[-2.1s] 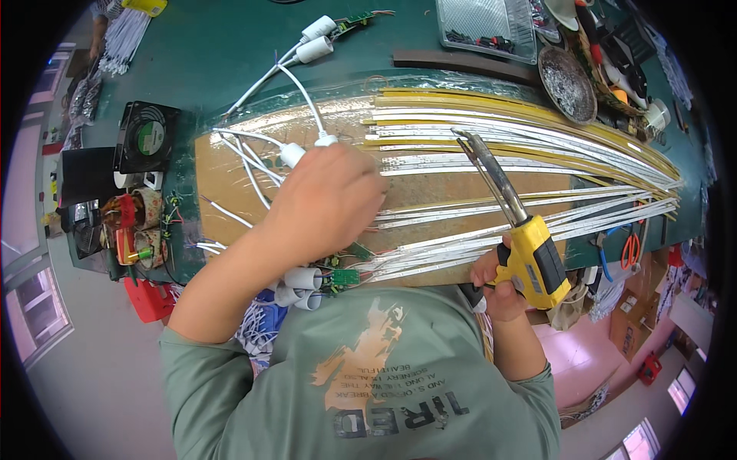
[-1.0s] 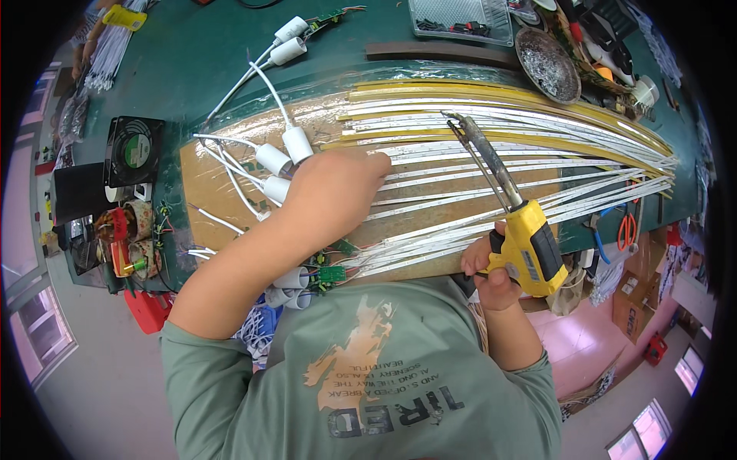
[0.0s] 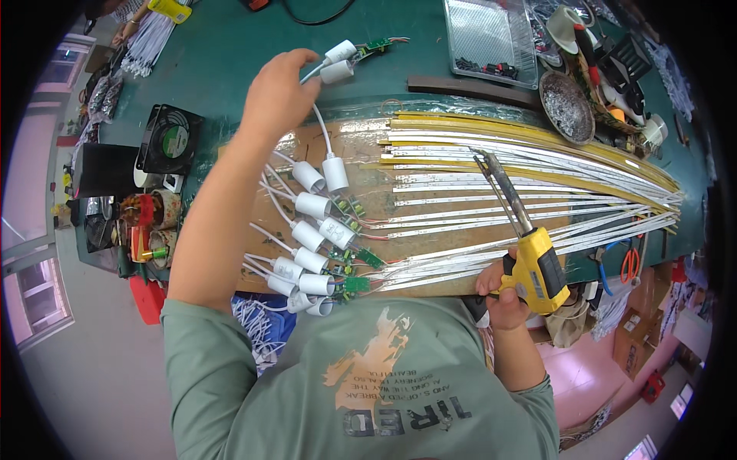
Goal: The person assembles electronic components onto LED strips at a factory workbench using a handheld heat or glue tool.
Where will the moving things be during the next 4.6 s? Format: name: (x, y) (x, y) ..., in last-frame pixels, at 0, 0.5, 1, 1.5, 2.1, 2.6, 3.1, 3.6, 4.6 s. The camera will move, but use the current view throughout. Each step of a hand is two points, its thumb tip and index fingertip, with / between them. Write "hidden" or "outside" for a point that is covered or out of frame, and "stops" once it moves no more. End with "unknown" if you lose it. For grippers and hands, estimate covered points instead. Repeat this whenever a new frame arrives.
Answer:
yellow soldering gun: (536, 253) (537, 254) (538, 253) (537, 253) (533, 254) (482, 268) (478, 269) stops
white lamp socket with cable and circuit board: (336, 72) (325, 62) hidden hidden (318, 148) (342, 146) stops
left hand: (325, 83)/(318, 66) (315, 77)/(314, 51) (354, 173)/(364, 143) (372, 170)/(371, 162) (364, 196)/(367, 189) (377, 207)/(385, 199) (379, 206)/(385, 197) stops
right hand: (507, 294)/(509, 243) (507, 293)/(508, 242) (508, 295)/(506, 243) (506, 297)/(507, 243) (501, 296)/(505, 244) (463, 325)/(465, 283) (462, 317)/(467, 279) (461, 314)/(467, 275) (460, 310)/(466, 276)

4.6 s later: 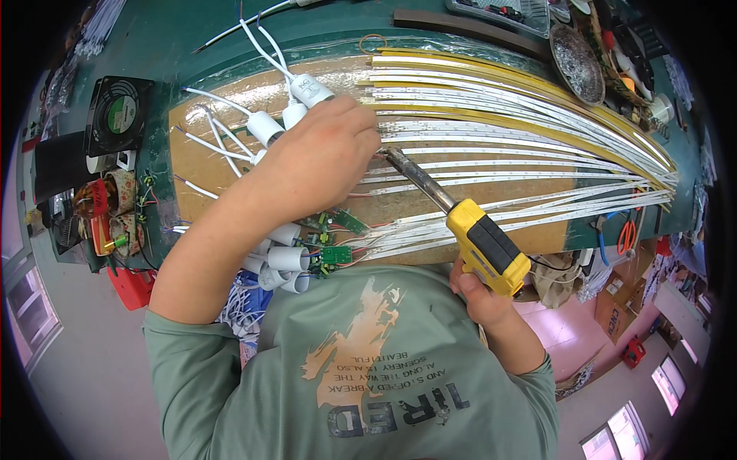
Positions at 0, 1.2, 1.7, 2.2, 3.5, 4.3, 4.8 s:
yellow soldering gun: (473, 227) (484, 228) (498, 151) (401, 79) (402, 84) (423, 86) (403, 85)
white lamp socket with cable and circuit board: (311, 91) (310, 91) (309, 90) (306, 87) (302, 84) stops
white LED strip: (489, 149) (489, 149) (489, 149) (496, 161) (499, 147) (505, 146) (506, 147)
left hand: (363, 156)/(366, 148) (360, 156)/(361, 149) (365, 157)/(369, 147) (356, 143)/(359, 134) (354, 149)/(362, 135) (344, 143)/(350, 135) (351, 142)/(349, 131)
right hand: (455, 279)/(460, 239) (460, 285)/(467, 237) (462, 221)/(461, 166) (375, 151)/(391, 112) (383, 156)/(399, 106) (389, 150)/(404, 119) (381, 153)/(400, 102)

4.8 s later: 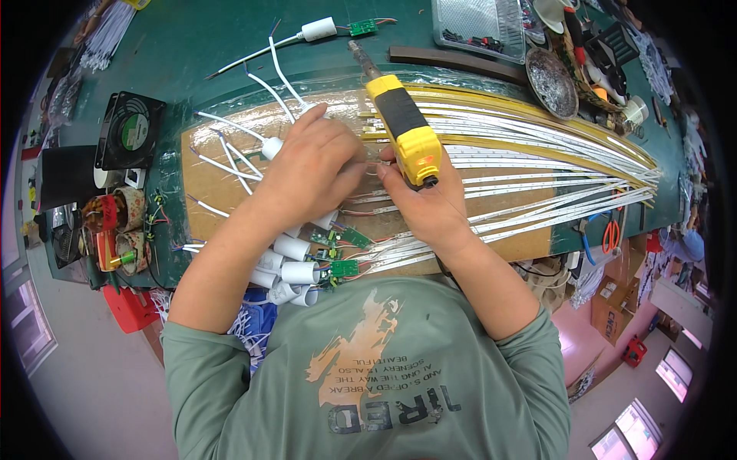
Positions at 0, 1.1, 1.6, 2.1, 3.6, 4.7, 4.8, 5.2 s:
yellow soldering gun: (398, 115) (478, 160) (462, 237) (460, 238) (472, 238) (458, 240) stops
white LED strip: (489, 164) (473, 163) stops
left hand: (354, 167)/(352, 157) (362, 174)/(364, 167) stops
right hand: (381, 176)/(396, 130) (431, 220)/(441, 198) (441, 288)/(448, 275) (440, 286)/(447, 266) (453, 289)/(458, 249) (441, 292)/(448, 272) (442, 291)/(449, 270) (445, 287)/(450, 260)

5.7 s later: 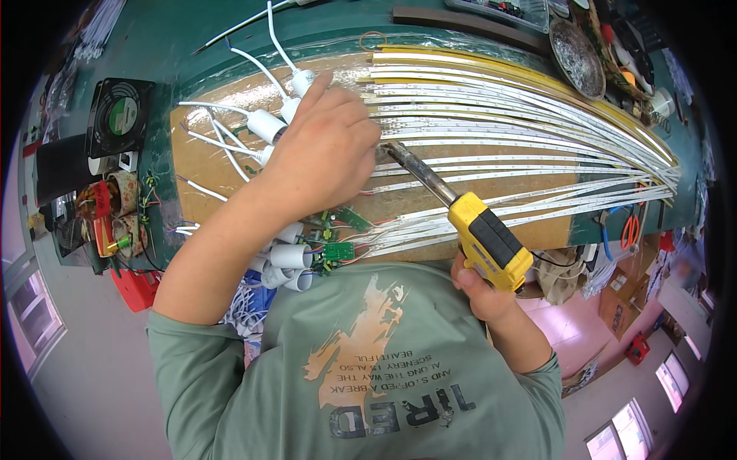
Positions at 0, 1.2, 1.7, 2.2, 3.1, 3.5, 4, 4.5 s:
yellow soldering gun: (474, 222) (523, 206) (520, 206) (543, 212) (532, 209) (529, 209) (515, 214) (506, 222)
white lamp socket with cable and circuit board: (304, 83) (300, 79) (280, 101) (261, 126) stops
white lamp socket with cable and circuit board: outside outside outside outside (282, 62) (269, 103) (268, 106) (275, 100)
left hand: (365, 147)/(367, 141) (348, 139)/(361, 126) (307, 117)/(329, 108) (309, 223)/(320, 206) (364, 55)/(359, 46) (365, 139)/(363, 135) (365, 135)/(361, 135) (364, 146)/(365, 142)
right hand: (454, 276)/(461, 234) (493, 258)/(494, 206) (488, 256)/(491, 209) (507, 262)/(507, 204) (490, 257)/(496, 199) (489, 261)/(494, 197) (479, 257)/(481, 249) (465, 265)/(469, 252)

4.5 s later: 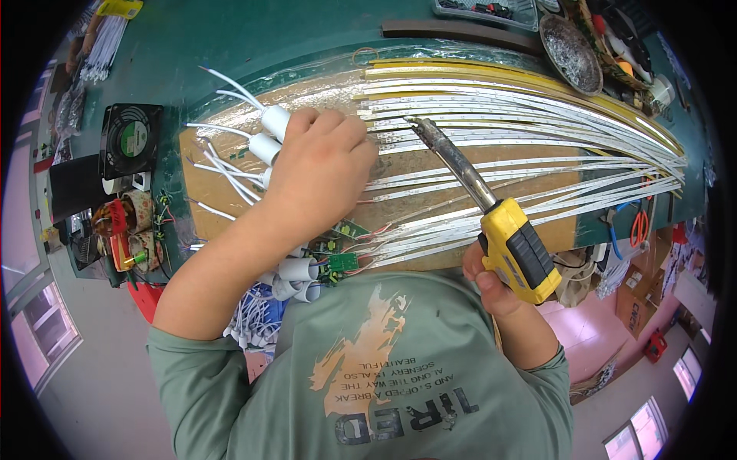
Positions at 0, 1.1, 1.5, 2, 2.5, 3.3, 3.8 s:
yellow soldering gun: (508, 228) (494, 232) (496, 232) (496, 233) (489, 234) (484, 237) (481, 233)
white lamp socket with cable and circuit board: (276, 121) (281, 113) (281, 113) (288, 112) (291, 108) stops
right hand: (469, 273)/(473, 260) (468, 284)/(468, 271) (469, 284)/(468, 272) (470, 285)/(469, 271) (465, 290)/(471, 244) stops

